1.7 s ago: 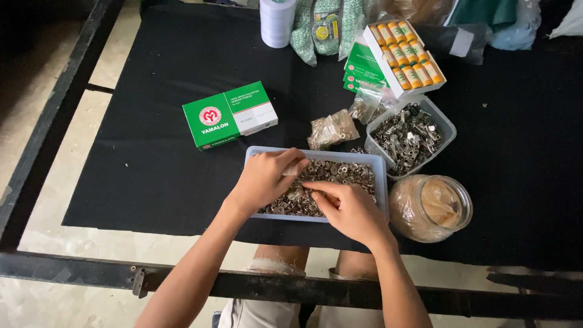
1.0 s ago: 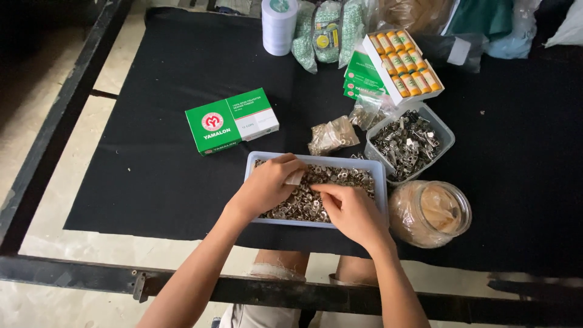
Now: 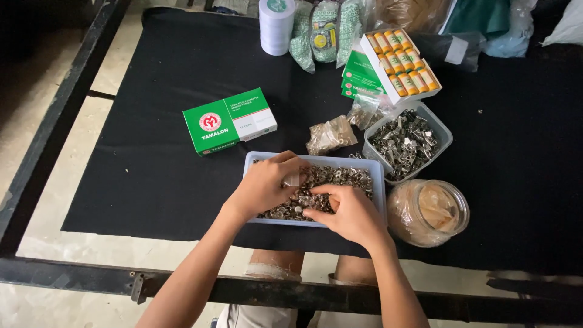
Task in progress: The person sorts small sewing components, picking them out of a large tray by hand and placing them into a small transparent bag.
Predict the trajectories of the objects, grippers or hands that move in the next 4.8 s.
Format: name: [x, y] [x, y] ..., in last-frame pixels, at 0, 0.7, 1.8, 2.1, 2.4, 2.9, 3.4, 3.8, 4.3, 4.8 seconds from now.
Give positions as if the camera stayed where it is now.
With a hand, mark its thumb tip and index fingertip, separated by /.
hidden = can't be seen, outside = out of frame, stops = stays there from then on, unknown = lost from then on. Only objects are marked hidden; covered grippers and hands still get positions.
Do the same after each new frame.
left hand: [303, 183]/[306, 170] [296, 190]/[302, 172] [294, 187]/[303, 168] [299, 190]/[307, 175] [301, 190]/[307, 183] [304, 186]/[308, 183] [304, 181]/[308, 177] [297, 185]/[306, 177] [309, 182]/[314, 178] [319, 188]/[321, 169]
right hand: [312, 214]/[315, 195] [327, 189]/[333, 174] [329, 187]/[331, 172] [321, 190]/[318, 176] [321, 194]/[318, 185] [324, 190]/[327, 186] [325, 192]/[325, 188] [330, 191]/[330, 190] [332, 186]/[330, 185] [327, 182]/[323, 179]

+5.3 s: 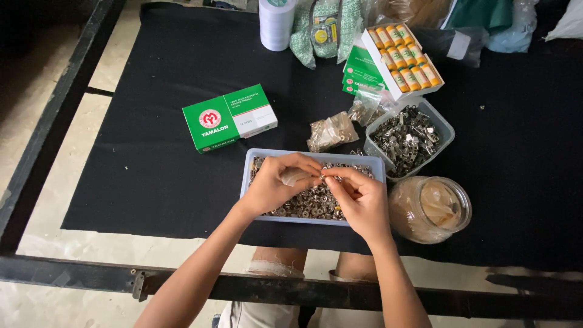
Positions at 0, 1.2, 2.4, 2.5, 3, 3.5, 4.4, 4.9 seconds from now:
small transparent plastic bag: [292, 177] [294, 176] [303, 179] [307, 180] [309, 180] [312, 183] [313, 181] [324, 170]
left hand: [321, 184]/[324, 173] [320, 183]/[326, 171] [323, 190]/[327, 167] [323, 198]/[327, 163] [326, 198]/[329, 164] [326, 205]/[333, 159] [329, 191]/[319, 147] [325, 195]/[325, 153]
right hand: [327, 182]/[320, 177] [325, 181]/[323, 178] [328, 184]/[323, 176] [330, 182]/[327, 173] [332, 180]/[328, 173] [349, 177]/[345, 154] [342, 182]/[342, 157] [344, 172]/[344, 170]

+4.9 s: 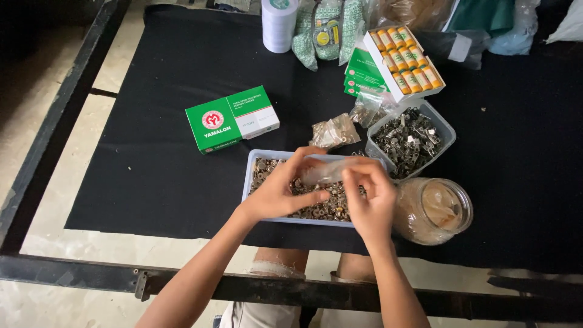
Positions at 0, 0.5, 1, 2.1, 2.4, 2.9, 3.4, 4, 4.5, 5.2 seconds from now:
small transparent plastic bag: [326, 171] [329, 162] [318, 175] [318, 172] [293, 156] [306, 160] [307, 161] [310, 164] [309, 161] [307, 177]
left hand: [326, 196]/[327, 154] [311, 163]/[308, 139] [307, 165]/[313, 143] [324, 179]/[320, 167] [293, 167]/[286, 154] [307, 170]/[303, 152] [308, 172]/[308, 153] [312, 176]/[312, 158] [308, 172]/[316, 156] [308, 183]/[312, 172]
right hand: [346, 173]/[345, 171] [349, 171]/[337, 172] [342, 172]/[339, 160] [343, 171]/[337, 167] [337, 177]/[334, 168] [316, 190]/[319, 181] [324, 189]/[323, 184] [324, 192]/[325, 187] [320, 188]/[324, 185] [324, 187]/[325, 174]

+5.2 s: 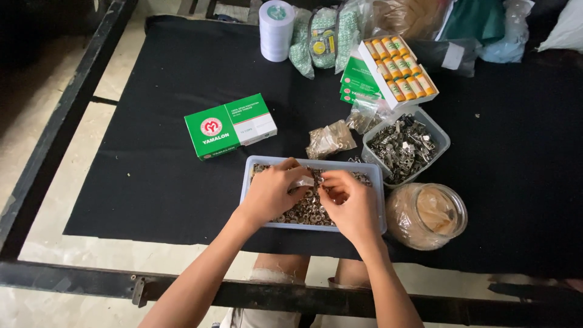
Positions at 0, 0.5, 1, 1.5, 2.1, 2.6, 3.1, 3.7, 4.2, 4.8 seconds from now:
small metal fastener: hidden hidden hidden hidden hidden hidden hidden [308, 193] [318, 184] [322, 179]
left hand: [304, 188]/[308, 178] [303, 192]/[308, 179] [301, 187]/[305, 171] [301, 190]/[307, 182] [303, 195]/[306, 181] [299, 185]/[299, 173] [303, 184]/[314, 173] [305, 186]/[312, 177] [308, 188]/[312, 179] [320, 185]/[322, 174]
right hand: [320, 192]/[321, 179] [324, 189]/[315, 184] [333, 183]/[329, 176] [326, 191]/[321, 186] [335, 184]/[333, 178] [322, 190]/[316, 183] [323, 188]/[315, 179] [314, 196]/[314, 189] [323, 188]/[321, 182] [326, 182]/[325, 177]

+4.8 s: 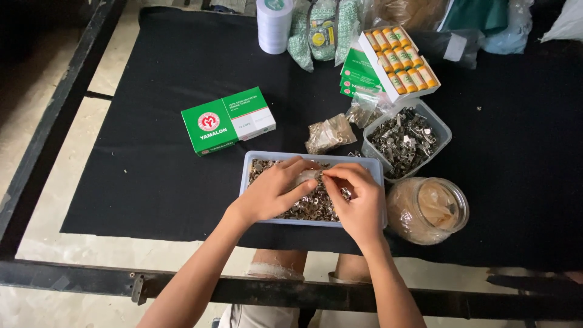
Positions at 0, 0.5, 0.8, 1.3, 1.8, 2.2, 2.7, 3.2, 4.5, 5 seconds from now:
small transparent plastic bag: [308, 177] [306, 183] [305, 181] [304, 182] [310, 180] [319, 173] [321, 171] [311, 186] [304, 160] [301, 167]
left hand: [320, 180]/[322, 169] [316, 189]/[321, 174] [314, 192]/[319, 175] [312, 194]/[317, 173] [315, 199]/[320, 168] [314, 180]/[317, 173] [303, 160]/[305, 170] [326, 203]/[327, 169] [313, 169]/[313, 149] [311, 171]/[311, 152]
right hand: [326, 177]/[325, 172] [324, 179]/[322, 169] [327, 181]/[316, 168] [325, 180]/[318, 171] [324, 179]/[322, 177] [347, 171]/[344, 167] [349, 168]/[346, 164] [324, 185]/[322, 179] [370, 248]/[364, 264] [313, 280]/[310, 308]

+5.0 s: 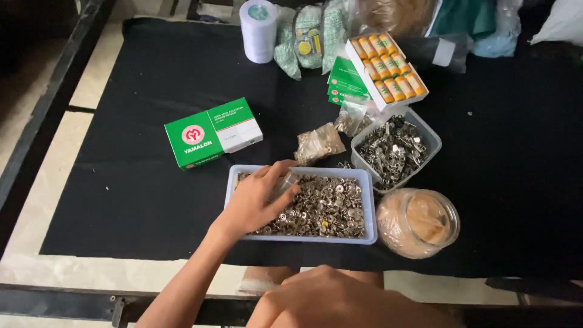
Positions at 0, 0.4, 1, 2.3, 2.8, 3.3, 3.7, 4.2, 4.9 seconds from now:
small transparent plastic bag: [285, 184] [288, 185] [299, 181] [291, 180] [287, 182] [285, 195] [283, 191] stops
left hand: [295, 189]/[296, 169] [294, 192]/[295, 173] [304, 190]/[310, 171] [297, 189]/[298, 172] [295, 188]/[298, 167] [296, 201]/[301, 192] [297, 191]/[299, 190] [296, 190]/[301, 187] [301, 197]/[306, 186]
right hand: [286, 321]/outside [319, 206]/[323, 195] [311, 198]/[309, 192] [303, 212]/[303, 196] [315, 201]/[312, 198] [311, 209]/[312, 203] [314, 198]/[311, 195] [312, 208]/[311, 202] [306, 202]/[298, 191]

